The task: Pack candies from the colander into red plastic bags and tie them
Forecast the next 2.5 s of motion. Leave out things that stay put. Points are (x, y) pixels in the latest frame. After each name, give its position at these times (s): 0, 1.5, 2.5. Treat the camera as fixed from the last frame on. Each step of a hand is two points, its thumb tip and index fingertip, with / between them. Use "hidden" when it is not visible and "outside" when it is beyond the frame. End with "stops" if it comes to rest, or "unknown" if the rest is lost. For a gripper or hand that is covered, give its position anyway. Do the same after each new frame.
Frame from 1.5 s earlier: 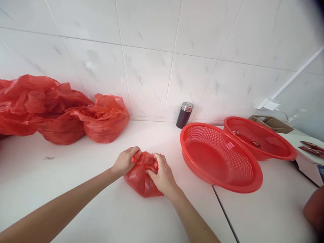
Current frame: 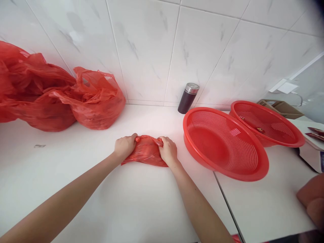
red plastic bag of candies: (146, 151) (149, 157) (139, 167)
left hand: (137, 144)/(134, 140) (147, 140)/(146, 142) (109, 147)/(105, 154)
right hand: (161, 144)/(157, 141) (154, 144)/(156, 144) (164, 156)/(170, 164)

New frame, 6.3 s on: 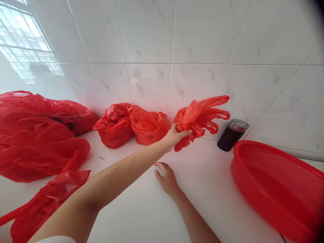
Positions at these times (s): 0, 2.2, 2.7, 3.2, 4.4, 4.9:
red plastic bag: (195, 122) (199, 143) (196, 141) (201, 146) (212, 232) outside
left hand: (193, 130)/(185, 122) (186, 129)/(188, 128) (181, 130)/(189, 126) (183, 134)/(195, 134) (175, 197)/(176, 194) (181, 203)/(186, 208)

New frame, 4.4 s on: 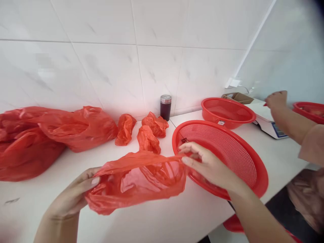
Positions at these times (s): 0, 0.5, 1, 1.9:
red plastic bag: (138, 181) (137, 204) (141, 191) (145, 233)
left hand: (105, 178)/(112, 175) (116, 178)/(127, 180) unknown
right hand: (185, 154)/(182, 149) (157, 210)/(154, 204) (172, 198)/(170, 193) (161, 218)/(151, 212)

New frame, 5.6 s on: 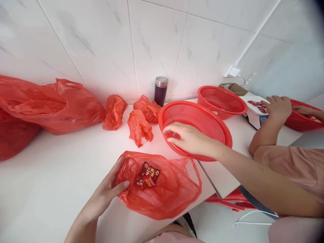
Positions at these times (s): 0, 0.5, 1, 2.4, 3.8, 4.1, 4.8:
red plastic bag: (159, 186) (160, 187) (153, 190) (156, 182) (156, 182) (156, 192) (168, 166)
red plastic colander: (195, 128) (195, 128) (195, 128) (194, 130) (200, 121) stops
red wrapped candies: (148, 175) (148, 175) (148, 175) (148, 175) (148, 175) (161, 174) (174, 164)
red candy packet with white dots: (196, 151) (196, 151) (196, 151) (196, 151) (196, 151) (146, 188) hidden
left hand: (127, 176)/(124, 155) (128, 175)/(124, 155) (127, 177)/(125, 156) (128, 178)/(126, 155) (127, 176)/(111, 155) unknown
right hand: (171, 140)/(163, 135) (189, 145)/(187, 144) (165, 182)/(142, 169) (172, 138)/(171, 138) (182, 168)/(181, 155) (200, 201)/(207, 204) (228, 122)/(222, 128)

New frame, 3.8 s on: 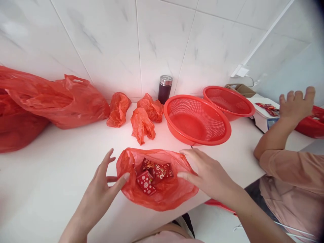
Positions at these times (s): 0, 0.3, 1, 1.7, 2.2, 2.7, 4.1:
red plastic bag: (157, 180) (156, 190) (169, 164) (112, 191) (103, 147) (114, 151) (129, 152)
red wrapped candies: (157, 169) (161, 172) (167, 162) hidden hidden hidden hidden
right hand: (184, 168)/(182, 154) (200, 201)/(208, 206) (233, 121)/(227, 128) (74, 122)/(78, 122) (126, 152)/(127, 149) unknown

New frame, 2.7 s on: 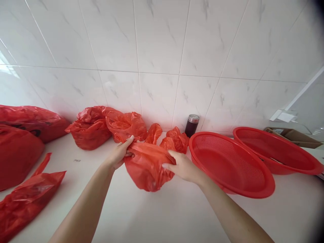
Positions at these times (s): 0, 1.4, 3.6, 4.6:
red plastic bag: (149, 166) (160, 168) (154, 175) (146, 185)
left hand: (136, 136)/(138, 144) (152, 153)/(158, 149) (148, 168)/(145, 167) (136, 176)/(131, 192)

